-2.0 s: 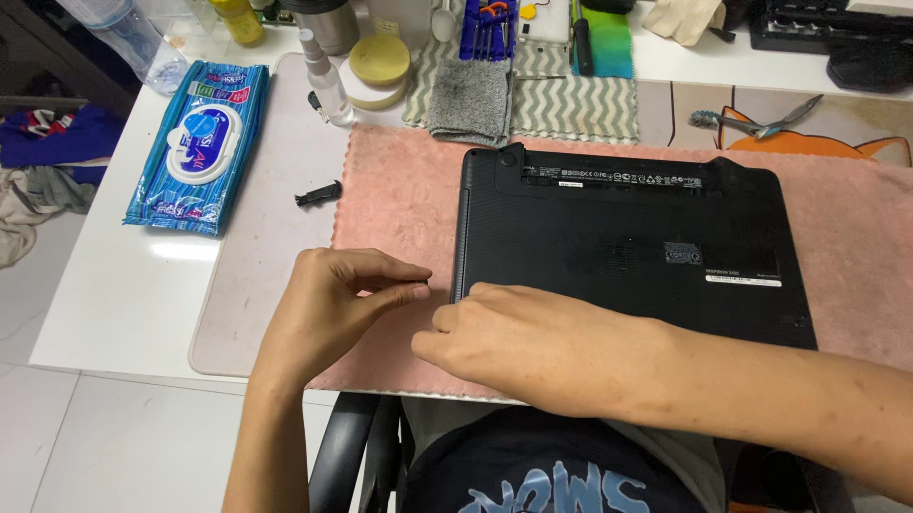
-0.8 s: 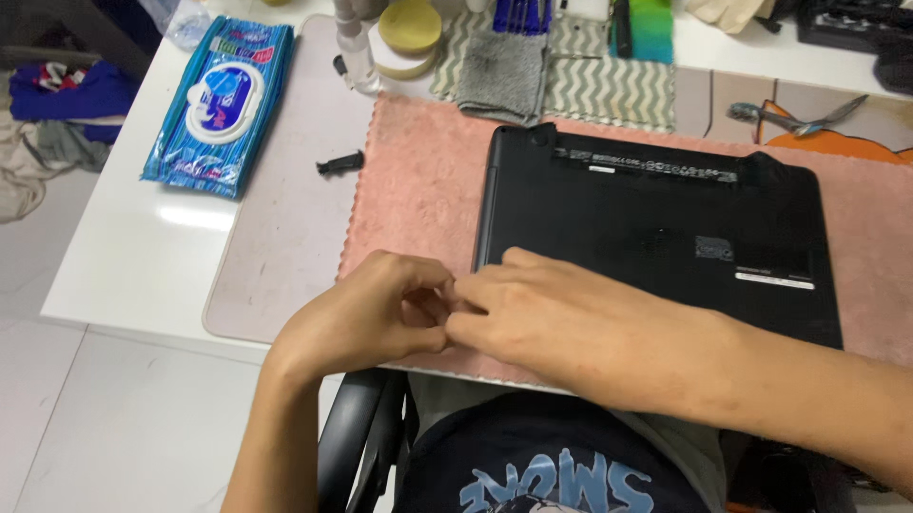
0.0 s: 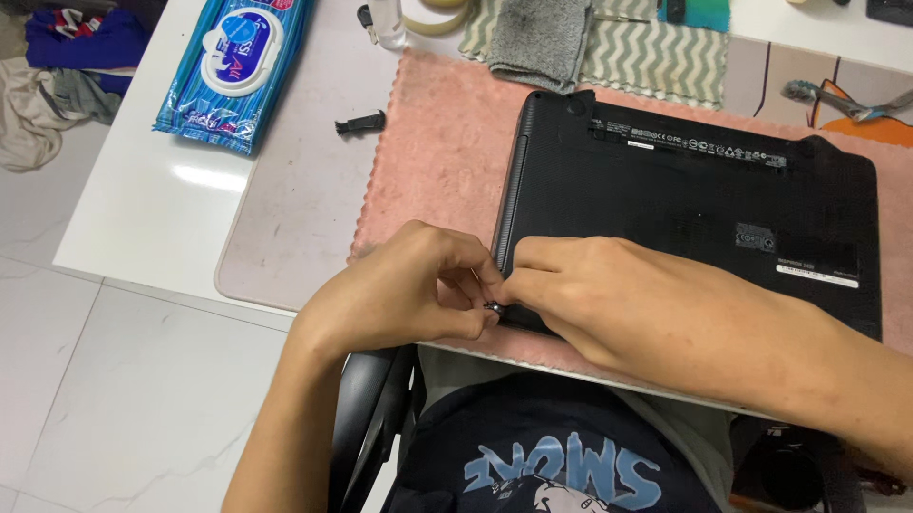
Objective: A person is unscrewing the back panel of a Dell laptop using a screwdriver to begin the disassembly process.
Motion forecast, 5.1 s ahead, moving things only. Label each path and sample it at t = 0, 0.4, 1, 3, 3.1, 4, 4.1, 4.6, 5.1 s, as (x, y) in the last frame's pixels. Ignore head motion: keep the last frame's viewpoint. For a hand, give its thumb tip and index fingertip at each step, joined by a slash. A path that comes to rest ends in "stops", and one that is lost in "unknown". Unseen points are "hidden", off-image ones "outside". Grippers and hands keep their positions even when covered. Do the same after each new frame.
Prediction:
silver precision screwdriver: (495, 305) hidden hidden hidden hidden (590, 25) (579, 35) (573, 47) (566, 46)
left hand: (479, 327)/(498, 311) (458, 312)/(447, 308) (505, 324)/(470, 320) (507, 148)/(512, 155) (515, 118)/(516, 128) (500, 61)/(506, 50) (501, 65)/(507, 56) (516, 80)/(520, 65) (516, 85)/(529, 67)
right hand: (506, 346)/(514, 321) (518, 332)/(517, 332) (536, 319)/(480, 314) (692, 429)/(692, 433) unknown

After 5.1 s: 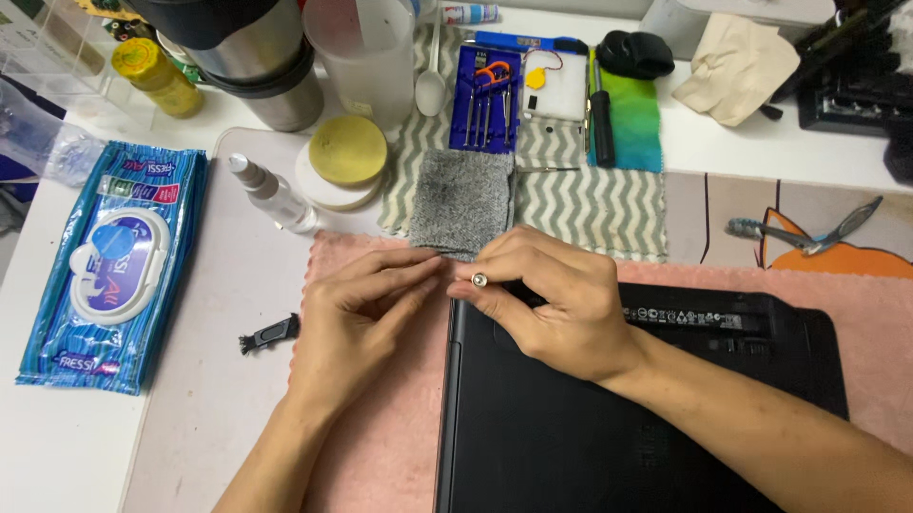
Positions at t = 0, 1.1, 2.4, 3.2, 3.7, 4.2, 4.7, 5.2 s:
silver precision screwdriver: (475, 281) (471, 261) hidden hidden hidden (467, 281) (469, 276) (471, 270)
small black plastic brush: (270, 335) (272, 323) (566, 195) stops
folded gray cloth: (464, 202) (464, 202) (459, 201) (466, 191) (457, 196) (457, 196) (474, 176) (469, 170)
left hand: (433, 286)/(445, 264) (267, 345)/(280, 320) (458, 165)/(452, 157) (470, 157)/(462, 119) (382, 270)/(404, 263) (411, 321)/(430, 295) (459, 242)/(474, 190) (476, 232)/(462, 225)
right hand: (453, 290)/(467, 278) (455, 283)/(456, 262) (464, 284)/(471, 296) (455, 294)/(463, 283) (452, 280)/(452, 279) (477, 258)/(439, 250) (463, 270)/(436, 249) (459, 270)/(444, 243)

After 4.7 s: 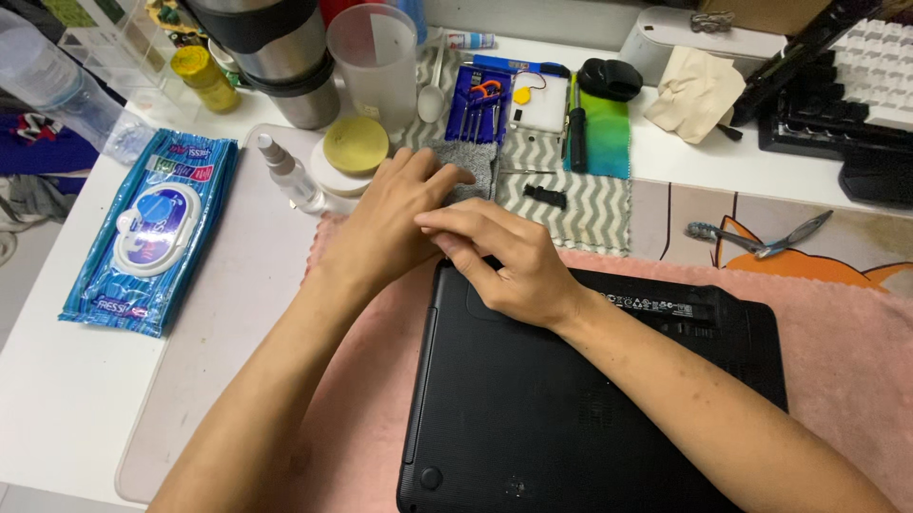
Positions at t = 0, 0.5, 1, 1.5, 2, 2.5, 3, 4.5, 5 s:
silver precision screwdriver: (446, 244) (447, 238) (449, 232) (555, 129) (508, 198) (503, 193) (522, 163) (450, 230) (449, 247)
folded gray cloth: (462, 171) (458, 166) (459, 172) (456, 186) (451, 190) (451, 177) stops
left hand: (448, 231)/(462, 184) (463, 222)/(451, 215) (460, 233)/(453, 203) (439, 179)/(432, 175) (440, 221)/(396, 201) (434, 215)/(406, 210) (406, 193)/(406, 193) (439, 256)/(445, 243) (444, 262)/(421, 267)
right hand: (441, 238)/(418, 217) (437, 237)/(424, 210) (443, 226)/(430, 191) (545, 147)/(546, 103) (477, 197)/(492, 201) (477, 199)/(485, 191) (501, 177)/(485, 187) (441, 244)/(444, 219) (453, 246)/(418, 219)

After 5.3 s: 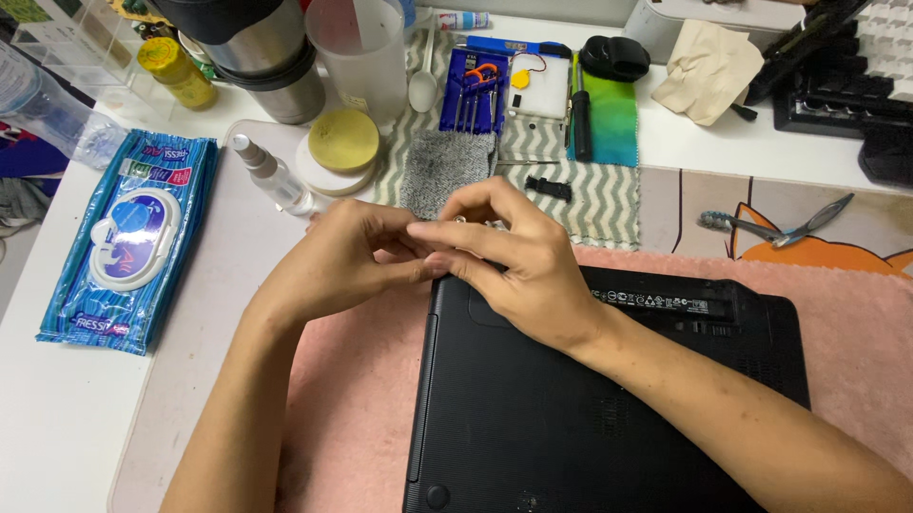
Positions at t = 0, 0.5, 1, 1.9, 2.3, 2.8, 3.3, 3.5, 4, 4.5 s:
left hand: (447, 267)/(426, 273) (441, 276)/(439, 267) (446, 274)/(447, 273) (442, 272)/(441, 266) (441, 269)/(444, 267) (442, 269)/(443, 265) (442, 270)/(442, 265) (442, 269)/(439, 265) (441, 269)/(440, 265) (443, 269)/(446, 264)
right hand: (433, 253)/(416, 221) (439, 248)/(429, 210) (433, 249)/(422, 221) (443, 240)/(431, 203) (438, 246)/(429, 211) (436, 249)/(429, 217) (440, 243)/(428, 199) (445, 240)/(427, 189) (446, 239)/(426, 198) (441, 240)/(432, 197)

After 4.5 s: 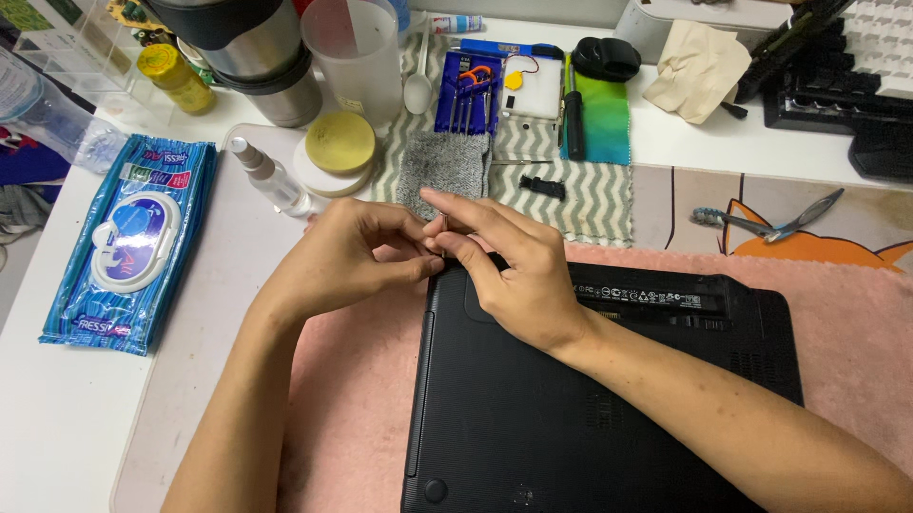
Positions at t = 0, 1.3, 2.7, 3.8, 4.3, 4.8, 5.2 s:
silver precision screwdriver: (444, 237) (482, 191) (530, 202) (518, 238) (519, 231) hidden hidden
left hand: (440, 267)/(443, 261) (442, 243)/(450, 222) (463, 243)/(467, 234) (489, 258)/(491, 234) (495, 255)/(501, 235) (503, 256)/(513, 239) (501, 257)/(511, 242)
right hand: (437, 237)/(427, 195) (486, 184)/(493, 141) (514, 208)/(523, 191) (508, 235)/(507, 238) (520, 237)/(491, 215) (515, 225)/(507, 208) (525, 226)/(497, 211)

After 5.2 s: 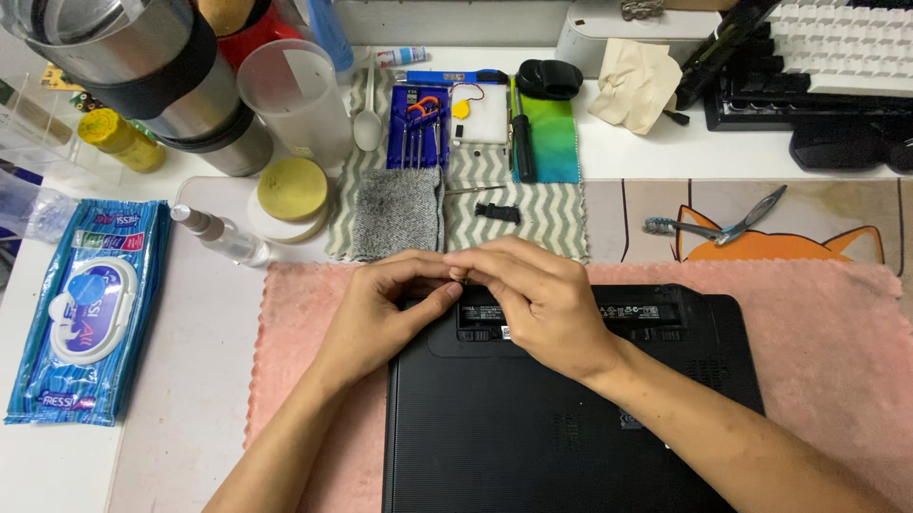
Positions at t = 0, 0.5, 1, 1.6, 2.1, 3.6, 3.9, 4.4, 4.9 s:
right hand: (476, 264)/(444, 255) (471, 263)/(450, 252) (467, 262)/(452, 252) (473, 260)/(448, 239) (472, 261)/(455, 231) (471, 260)/(452, 244) (463, 265)/(444, 245) (473, 262)/(451, 235) (480, 260)/(456, 221)

